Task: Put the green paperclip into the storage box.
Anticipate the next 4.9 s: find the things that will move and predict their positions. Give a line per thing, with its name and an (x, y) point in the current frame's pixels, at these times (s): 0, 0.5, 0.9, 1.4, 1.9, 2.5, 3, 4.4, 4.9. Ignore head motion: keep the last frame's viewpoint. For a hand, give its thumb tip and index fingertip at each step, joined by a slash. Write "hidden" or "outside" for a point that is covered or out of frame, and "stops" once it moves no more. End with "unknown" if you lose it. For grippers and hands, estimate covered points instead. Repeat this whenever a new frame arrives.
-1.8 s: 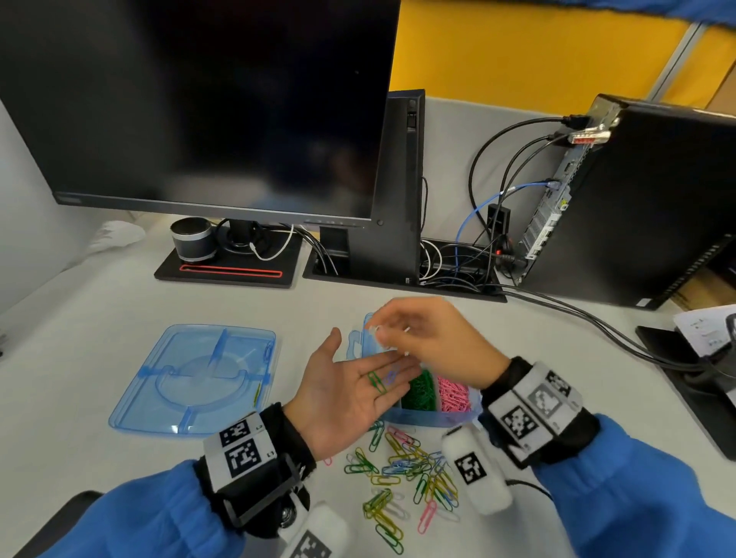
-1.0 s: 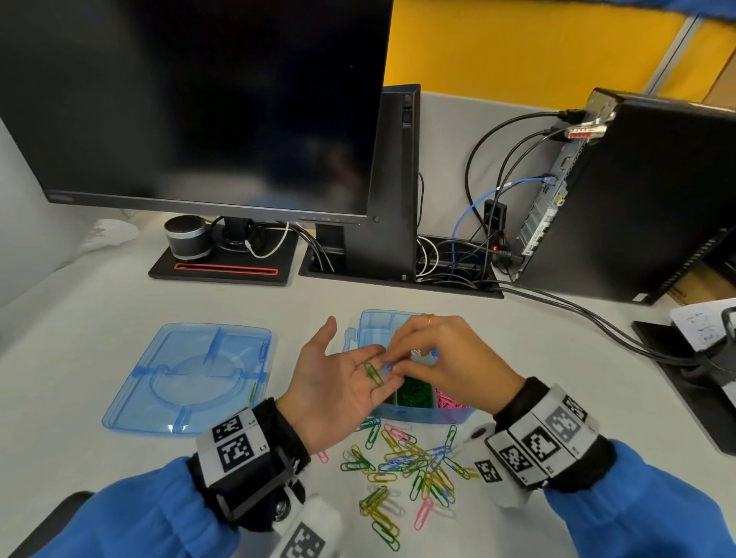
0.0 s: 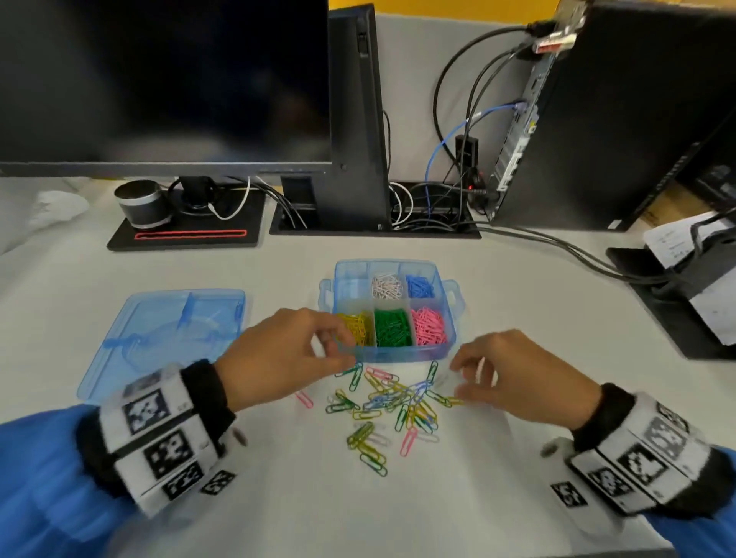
white paperclip: hidden hidden hidden (392, 340) (373, 323) (391, 306) hidden hidden hidden
white paperclip: hidden hidden hidden hidden (391, 355) (370, 372) (357, 359) (391, 285) (382, 277)
left hand: (361, 360)/(358, 351) (379, 432)/(360, 406) (370, 376)/(368, 373) (368, 314)/(408, 360) (367, 308)/(410, 326) (389, 335)/(408, 347) (384, 321)/(394, 332) (363, 328)/(364, 283) (340, 304)/(346, 240)
right hand: (449, 393)/(446, 371) (398, 424)/(387, 377) (396, 386)/(385, 387) (400, 350)/(397, 341) (381, 326)/(378, 332) (403, 307)/(400, 314) (371, 290)/(361, 285) (403, 284)/(393, 283) (390, 276)/(386, 277)

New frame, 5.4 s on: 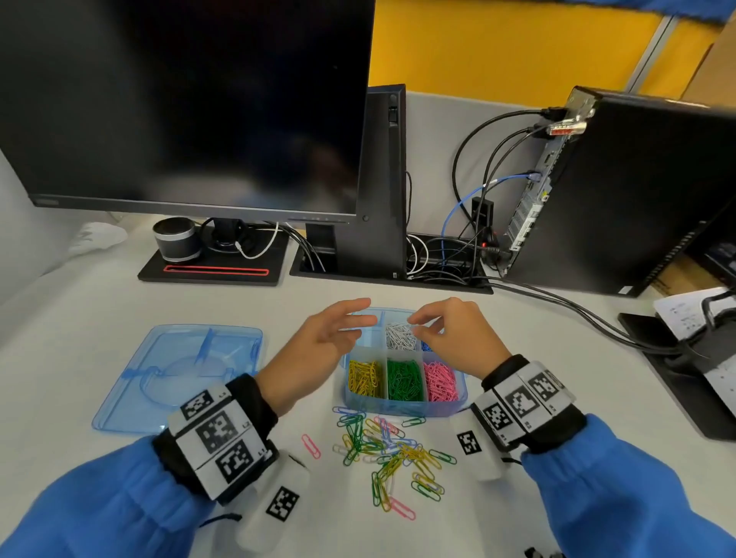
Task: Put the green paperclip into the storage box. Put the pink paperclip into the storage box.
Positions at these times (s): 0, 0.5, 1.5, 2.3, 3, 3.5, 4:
bunch of yellow paperclips: hidden (404, 462) (408, 440) (387, 408) (376, 414) hidden hidden
left hand: (348, 337)/(374, 303) (355, 427)/(342, 417) (396, 438)/(390, 443) (386, 368)/(423, 389) (348, 350)/(406, 402) (367, 302)/(381, 309) (303, 460)/(315, 399)
right hand: (414, 325)/(407, 322) (427, 471)/(437, 442) (420, 433)/(409, 439) (397, 397)/(387, 389) (390, 368)/(381, 343) (429, 382)/(420, 383) (443, 505)/(433, 427)

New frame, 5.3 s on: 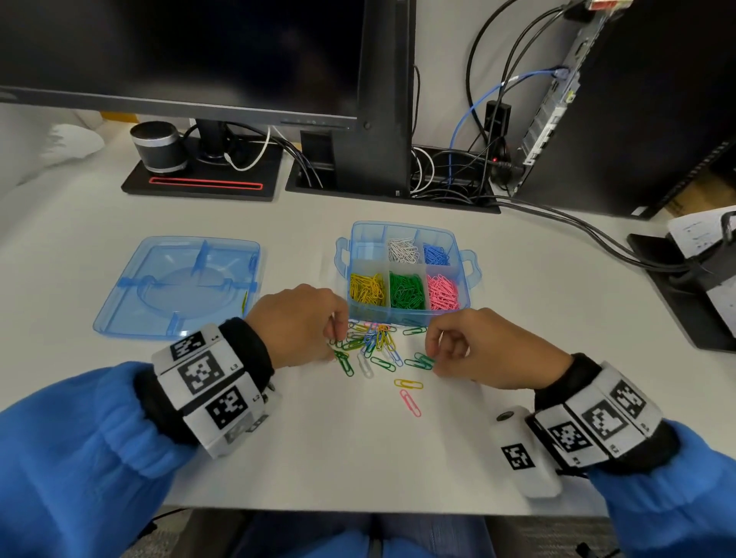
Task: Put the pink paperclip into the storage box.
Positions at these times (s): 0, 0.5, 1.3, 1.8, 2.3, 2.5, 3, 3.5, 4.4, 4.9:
left hand: (334, 349)/(344, 339) (366, 354)/(387, 332) (362, 336)/(363, 342) (356, 341)/(352, 339) (358, 373)/(354, 372) (365, 353)/(362, 352) (357, 372)/(351, 365) (340, 367)/(348, 373) (437, 230)/(441, 235) (439, 291)/(451, 292)
right hand: (436, 365)/(429, 360) (397, 350)/(371, 326) (355, 349)/(366, 346) (409, 322)/(402, 325) (448, 238)/(443, 244) (428, 266)/(418, 256) (395, 366)/(399, 362) (389, 346)/(389, 338) (451, 247)/(446, 238) (433, 374)/(434, 359)

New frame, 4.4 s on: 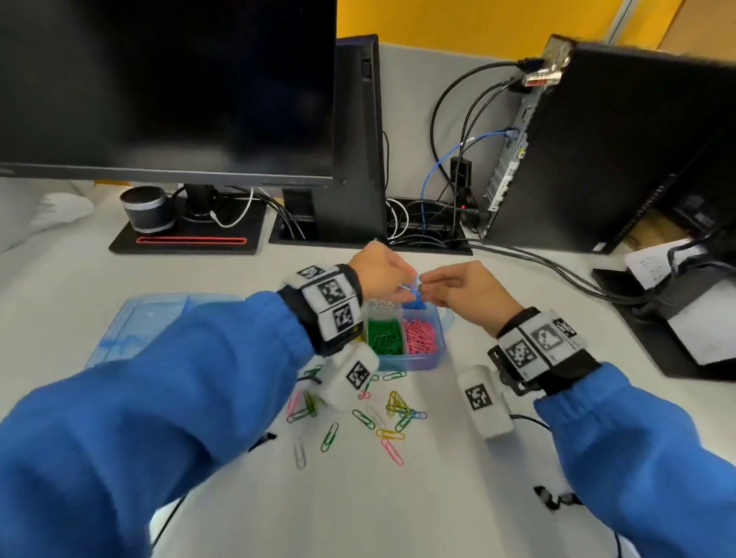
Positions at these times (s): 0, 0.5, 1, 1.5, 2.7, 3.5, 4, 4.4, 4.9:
blue paperclip: hidden hidden hidden hidden (328, 370) (407, 271) hidden hidden hidden
left hand: (409, 277)/(414, 282) (413, 337)/(425, 337) (367, 411)/(396, 400) (310, 366)/(316, 348) (331, 379)/(329, 372) (333, 410)/(335, 399) (332, 391)/(330, 394) (353, 383)/(349, 384) (344, 357)/(341, 359)
right hand: (425, 292)/(420, 284) (414, 420)/(414, 403) (433, 413)/(434, 411) (429, 305)/(434, 305) (322, 378)/(326, 374) (421, 272)/(416, 276) (392, 300)/(389, 306) (354, 383)/(349, 365) (408, 293)/(400, 293)

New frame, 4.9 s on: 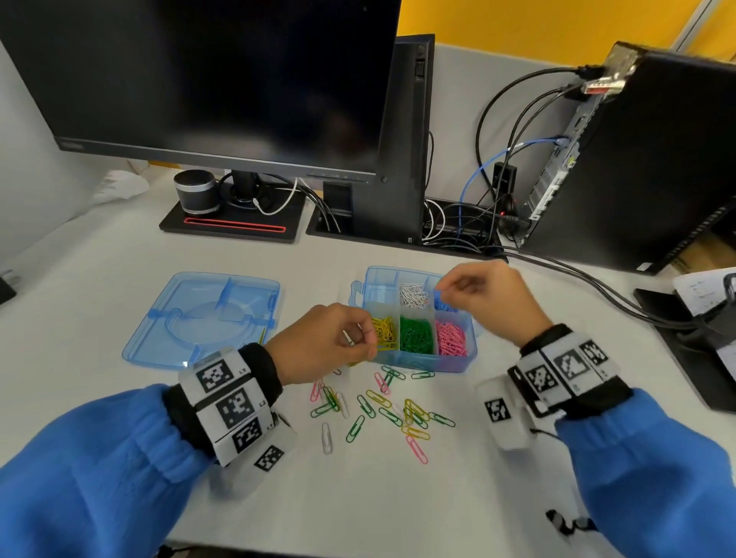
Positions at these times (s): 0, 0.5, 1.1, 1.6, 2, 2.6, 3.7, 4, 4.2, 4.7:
left hand: (377, 350)/(374, 352) (378, 332)/(376, 332) (381, 309)/(394, 306) (382, 395)/(383, 389) (380, 384)/(376, 385) (341, 387)/(340, 384) (327, 416)/(325, 404) (326, 408)/(318, 403) (327, 408)/(315, 406) (401, 311)/(403, 309)
right hand: (444, 294)/(437, 293) (412, 307)/(408, 308) (399, 410)/(422, 403) (412, 405)/(421, 412) (419, 395)/(415, 387) (413, 425)/(421, 428) (360, 367)/(368, 368) (407, 346)/(410, 356) (432, 340)/(434, 351) (433, 367)/(436, 372)

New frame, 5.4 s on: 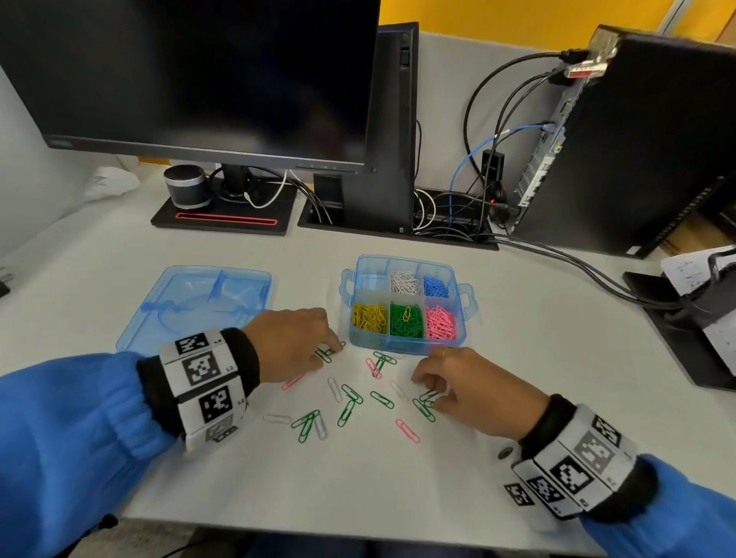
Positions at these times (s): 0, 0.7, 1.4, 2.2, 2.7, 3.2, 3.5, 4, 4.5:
green paperclip: (429, 396) (422, 402) (460, 419) (451, 415) hidden hidden hidden hidden hidden
green paperclip: (338, 346) (326, 362) (325, 354) (320, 370) (383, 302) hidden hidden hidden hidden
left hand: (328, 356)/(348, 344) (321, 362)/(329, 352) (317, 357)/(334, 352) (320, 367)/(325, 364) (395, 321)/(390, 314) (384, 367)/(372, 353) (353, 424)/(344, 380) (364, 381)/(357, 379) (370, 382)/(362, 386)
right hand: (431, 396)/(408, 377) (424, 405)/(427, 403) (413, 313)/(410, 313) (447, 421)/(450, 407) (431, 351)/(435, 347) (423, 364)/(423, 362) (423, 405)/(422, 388) (411, 412)/(408, 405) (398, 416)/(407, 413)

